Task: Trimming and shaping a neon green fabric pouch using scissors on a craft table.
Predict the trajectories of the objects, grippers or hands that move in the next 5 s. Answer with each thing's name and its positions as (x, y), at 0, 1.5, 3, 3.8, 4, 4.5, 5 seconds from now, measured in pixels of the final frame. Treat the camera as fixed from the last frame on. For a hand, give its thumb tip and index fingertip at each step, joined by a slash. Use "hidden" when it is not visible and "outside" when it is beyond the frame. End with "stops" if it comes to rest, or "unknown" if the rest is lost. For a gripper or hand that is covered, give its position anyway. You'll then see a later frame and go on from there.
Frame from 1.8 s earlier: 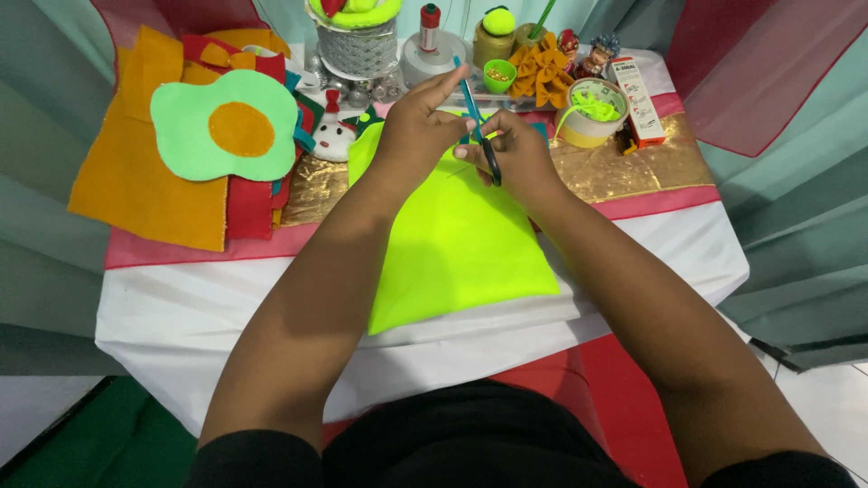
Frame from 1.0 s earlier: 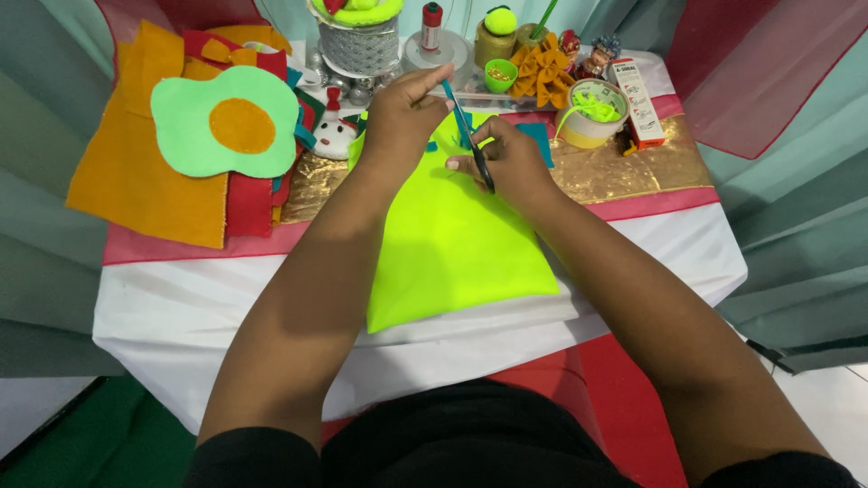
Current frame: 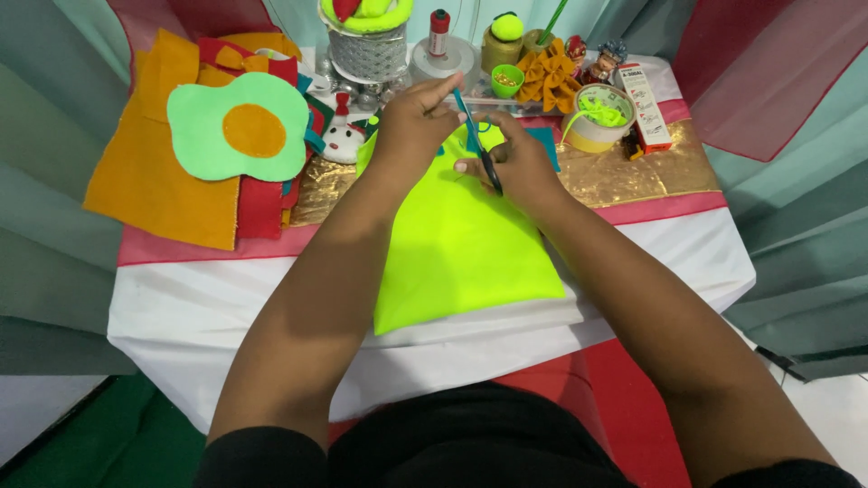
black-handled scissors: (484, 155) (489, 144) (484, 148) (509, 130) (513, 130) (510, 125) (520, 115)
thin teal felt strip: (464, 111) (451, 114) (466, 121) (449, 106) (449, 100) (476, 117) (464, 109)
left hand: (461, 113)/(460, 71) (441, 95)/(448, 70) (461, 110)/(444, 71) (433, 93)/(441, 72) (436, 89)/(430, 63) (465, 108)/(464, 87) (455, 102)/(449, 70)
right hand: (455, 166)/(472, 120) (462, 154)/(483, 150) (456, 166)/(482, 153) (495, 150)/(515, 97) (502, 144)/(513, 103) (481, 143)/(504, 110) (488, 132)/(511, 105)

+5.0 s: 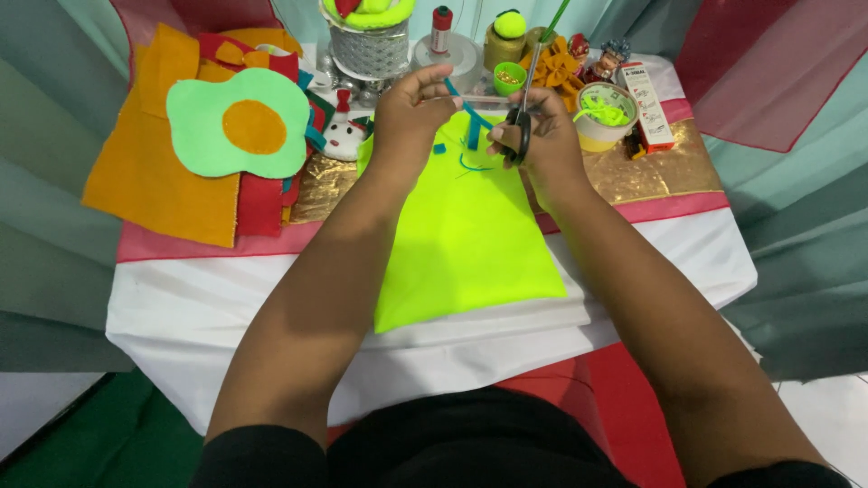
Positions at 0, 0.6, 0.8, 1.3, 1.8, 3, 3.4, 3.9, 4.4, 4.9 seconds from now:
black-handled scissors: (522, 114) (516, 126) (522, 120) (496, 136) (510, 130) (502, 135) (494, 142) (480, 152) (479, 152) (487, 147)
thin teal felt strip: (467, 107) (480, 111) (463, 111) (473, 160) (474, 120) (459, 91) (444, 72) stops
left hand: (457, 100)/(451, 67) (459, 104)/(466, 65) (453, 111)/(474, 74) (465, 115)/(490, 92) (456, 110)/(464, 75) (464, 100)/(466, 75) (451, 97)/(442, 52) (453, 103)/(443, 53) (452, 109)/(450, 57) (448, 106)/(444, 56)
right hand: (491, 130)/(514, 104) (500, 130)/(512, 120) (510, 117)/(508, 106) (474, 159)/(488, 137) (488, 144)/(506, 116) (474, 148)/(493, 120) (469, 149)/(489, 130) (458, 167)/(472, 145) (458, 170)/(470, 147) (462, 157)/(478, 145)

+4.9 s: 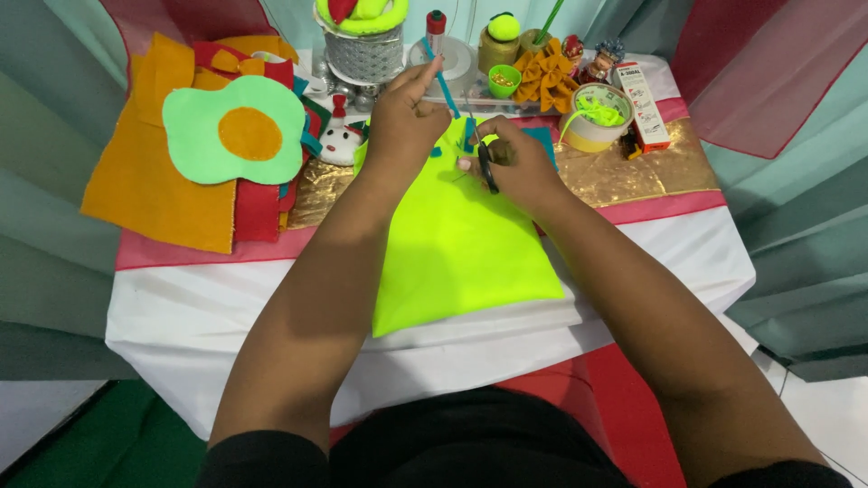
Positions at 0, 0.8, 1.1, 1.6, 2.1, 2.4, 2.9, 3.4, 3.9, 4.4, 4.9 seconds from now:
thin teal felt strip: (441, 79) (444, 80) (443, 78) (447, 79) (447, 79) (448, 79) (448, 78) (442, 98) (431, 98) (452, 97) (430, 90)
left hand: (444, 109)/(439, 58) (451, 109)/(442, 59) (450, 109)/(439, 55) (451, 111)/(445, 58) (455, 111)/(445, 58) (455, 112)/(445, 57) (445, 104)/(444, 56) (430, 83)/(422, 52) (413, 78)/(399, 49) (443, 93)/(441, 59) (436, 82)/(427, 57)
right hand: (459, 159)/(474, 147) (456, 166)/(466, 152) (460, 160)/(477, 142) (455, 171)/(470, 152) (457, 169)/(469, 148) (456, 168)/(469, 151) (456, 166)/(469, 151) (453, 170)/(464, 157) (455, 174)/(463, 165) (509, 129)/(471, 151) (476, 146)/(468, 153)

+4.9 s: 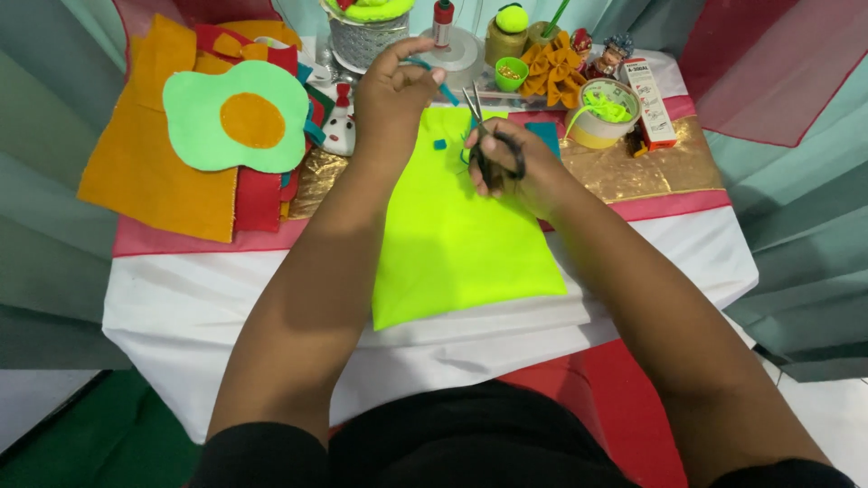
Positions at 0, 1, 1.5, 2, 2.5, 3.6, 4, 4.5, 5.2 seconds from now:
thin teal felt strip: (437, 81) (441, 64) (439, 74) (446, 75) (474, 91) (483, 104) (481, 104) (474, 104) (448, 103)
left hand: (443, 72)/(435, 47) (447, 83)/(448, 55) (443, 93)/(443, 44) (457, 103)/(439, 33) (485, 125)/(467, 40) (483, 134)/(480, 53) (483, 135)/(479, 55) (478, 116)/(474, 59) (443, 88)/(447, 61)
right hand: (483, 139)/(474, 147) (464, 149)/(474, 150) (463, 153)/(471, 150) (461, 154)/(471, 148) (477, 138)/(481, 137) (478, 139)/(495, 129) (475, 142)/(493, 129) (479, 138)/(498, 126) (467, 152)/(485, 135)

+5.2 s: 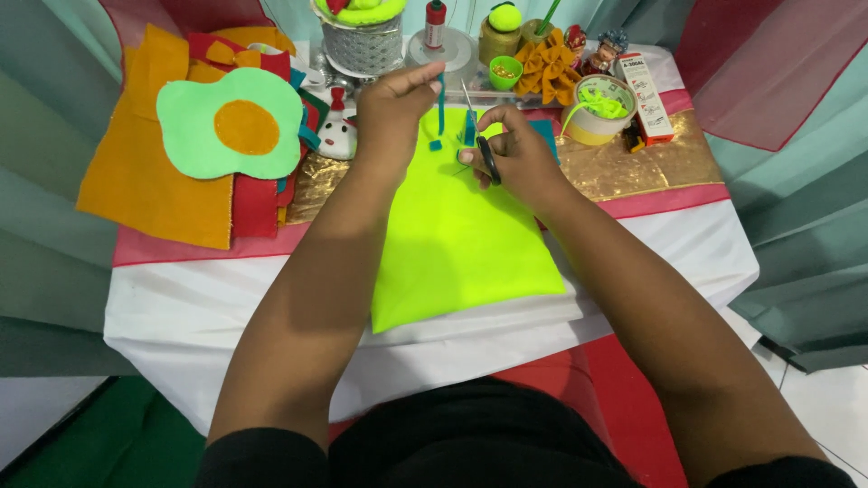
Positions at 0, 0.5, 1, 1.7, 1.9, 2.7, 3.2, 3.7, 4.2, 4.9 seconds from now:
thin teal felt strip: (442, 103) (453, 106) (456, 103) (464, 103) (465, 110) (465, 109) (464, 110) (465, 108) (446, 94) (433, 71)
left hand: (437, 88)/(439, 61) (450, 91)/(451, 64) (452, 92)/(453, 63) (458, 97)/(456, 62) (460, 100)/(460, 69) (461, 99)/(457, 68) (458, 99)/(456, 70) (460, 100)/(456, 69) (442, 85)/(439, 54) (436, 81)/(426, 46)

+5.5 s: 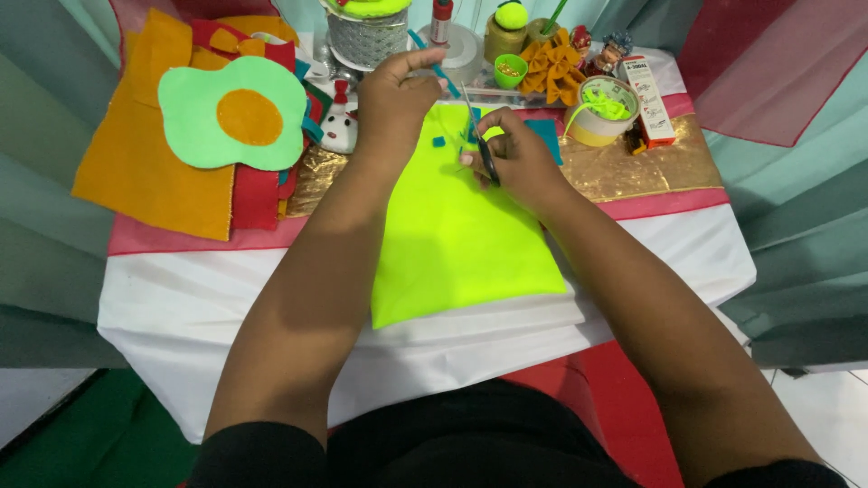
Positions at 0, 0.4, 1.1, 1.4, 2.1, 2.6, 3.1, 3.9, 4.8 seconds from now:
thin teal felt strip: (435, 64) (441, 71) (440, 62) (438, 63) (442, 73) (443, 74) (443, 76) (443, 75) (455, 83)
left hand: (444, 82)/(444, 51) (443, 87)/(450, 55) (444, 91)/(449, 47) (448, 88)/(449, 50) (452, 95)/(452, 58) (451, 97)/(456, 62) (449, 96)/(453, 60) (451, 97)/(449, 55) (461, 105)/(462, 62)

